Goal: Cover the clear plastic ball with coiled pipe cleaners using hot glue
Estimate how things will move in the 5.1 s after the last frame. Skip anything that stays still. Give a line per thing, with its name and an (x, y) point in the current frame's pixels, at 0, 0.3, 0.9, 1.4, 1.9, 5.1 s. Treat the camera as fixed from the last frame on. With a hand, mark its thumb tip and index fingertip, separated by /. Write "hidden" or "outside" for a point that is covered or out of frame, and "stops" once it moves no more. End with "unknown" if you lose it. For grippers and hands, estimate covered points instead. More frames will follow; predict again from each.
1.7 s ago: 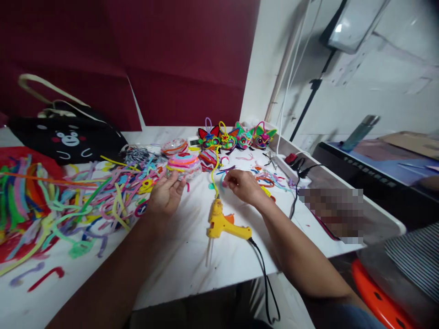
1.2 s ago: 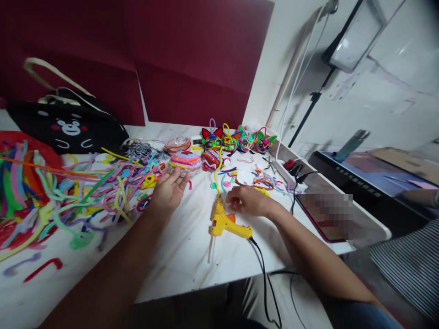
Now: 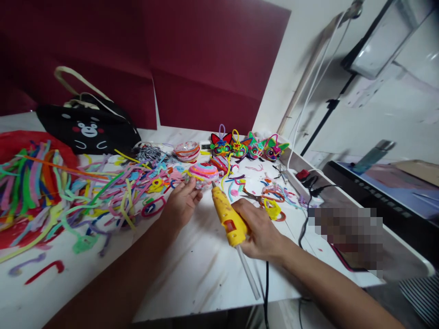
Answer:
left hand: (196, 180)/(193, 180) (199, 182)/(199, 178) (203, 184)/(205, 181) (200, 184)/(202, 178) (201, 184)/(202, 182) unknown
right hand: (227, 230)/(228, 220) (228, 229)/(225, 217) (226, 228)/(226, 219) (228, 225)/(228, 219) (227, 227)/(228, 221) (236, 221)/(238, 222)

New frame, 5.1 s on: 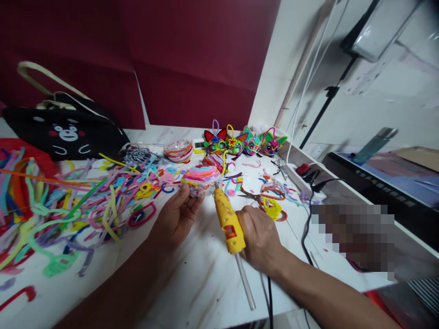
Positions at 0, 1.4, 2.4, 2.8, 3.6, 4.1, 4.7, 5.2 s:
yellow hot glue gun: (230, 223) (209, 256) stops
clear plastic ball wrapped in pipe cleaners: hidden (184, 172) (190, 177) (192, 180) (193, 182) (192, 183) stops
right hand: (232, 228)/(234, 229) (220, 273)/(213, 246) (218, 189)/(212, 193) (207, 188)/(205, 192) (205, 190)/(203, 196) (204, 192)/(203, 199) (201, 195)/(200, 195) (197, 199)/(206, 201)

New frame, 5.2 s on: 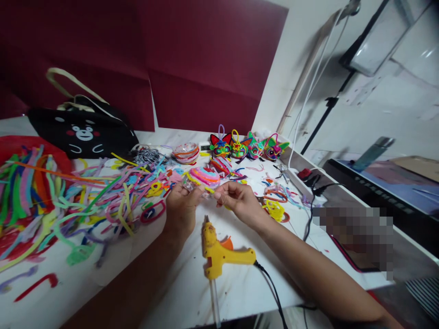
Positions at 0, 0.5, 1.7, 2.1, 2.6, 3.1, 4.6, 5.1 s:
clear plastic ball wrapped in pipe cleaners: (202, 181) (206, 181) (207, 182) (208, 182) stops
left hand: (207, 186)/(194, 183) (211, 186)/(197, 185) (213, 188)/(202, 182) (214, 189)/(202, 181) (214, 188)/(205, 179) (219, 190)/(206, 179) (220, 191)/(205, 182) (219, 192)/(204, 182)
right hand: (211, 195)/(217, 199) (215, 194)/(222, 198) (215, 192)/(226, 202) stops

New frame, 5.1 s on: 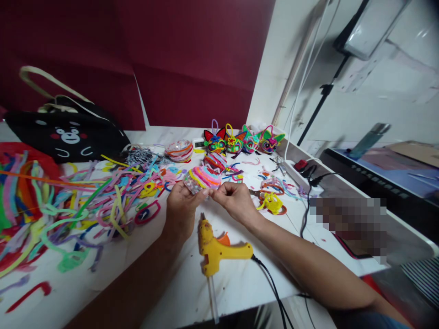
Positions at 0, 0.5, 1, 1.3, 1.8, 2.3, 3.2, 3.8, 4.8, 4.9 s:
clear plastic ball wrapped in pipe cleaners: (203, 180) (203, 180) (201, 180) (201, 180) (203, 181) (204, 181) (209, 183) (214, 184) stops
left hand: (212, 189)/(197, 180) (211, 189)/(198, 181) (206, 186)/(194, 183) (203, 184)/(191, 186) (200, 183)/(190, 186) (199, 184)/(191, 185) (198, 185)/(195, 177) (201, 185)/(201, 175) (208, 188)/(203, 175) (208, 189)/(203, 177)
right hand: (210, 190)/(222, 201) (207, 191)/(222, 202) (207, 192)/(219, 200) (208, 192)/(219, 197) (207, 191)/(220, 196) (207, 191)/(222, 196) (214, 196)/(226, 199) (220, 200)/(220, 172) stops

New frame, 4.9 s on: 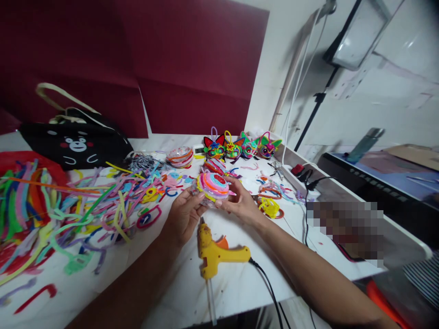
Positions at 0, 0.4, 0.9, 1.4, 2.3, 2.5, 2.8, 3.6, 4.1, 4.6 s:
yellow hot glue gun: (213, 253) (213, 253) (212, 250) (228, 206) (227, 202) (226, 202) (226, 203) (227, 202) (226, 204) (222, 211)
clear plastic ball wrapped in pipe cleaners: (213, 187) (197, 180) (179, 173) (190, 175) (198, 175) (199, 175) (199, 176) (200, 177) stops
left hand: (207, 194)/(202, 182) (194, 186)/(187, 181) (184, 181)/(173, 177) (194, 184)/(185, 178) (201, 192)/(192, 180) (202, 192)/(191, 181) (203, 192)/(192, 181) stops
right hand: (215, 204)/(221, 179) (220, 206)/(221, 194) (228, 258)/(218, 243) (230, 218)/(225, 214) (229, 213)/(231, 216) (229, 215)/(231, 216) (230, 215)/(230, 213) (231, 214)/(234, 214) (231, 215)/(232, 214) (226, 214)/(227, 214)

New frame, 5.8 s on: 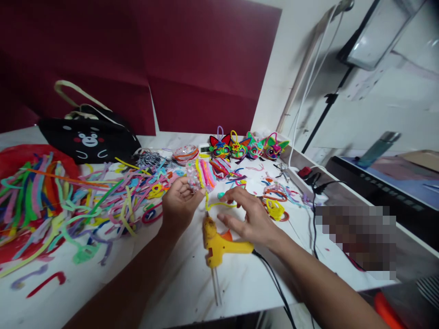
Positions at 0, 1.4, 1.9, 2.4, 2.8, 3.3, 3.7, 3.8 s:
clear plastic ball wrapped in pipe cleaners: (200, 175) (220, 187) (219, 189) stops
left hand: (207, 193)/(197, 183) (220, 208)/(217, 201) (224, 209)/(217, 196) (223, 210)/(217, 199) (223, 209)/(217, 199) (222, 210)/(218, 201) (225, 210)/(218, 196) (224, 210)/(216, 195)
right hand: (221, 216)/(221, 206) (223, 200)/(231, 201) (220, 198)/(231, 200) (220, 200)/(230, 202) (224, 201)/(230, 203) (224, 202)/(231, 203) (221, 199)/(231, 201) (222, 199)/(231, 201)

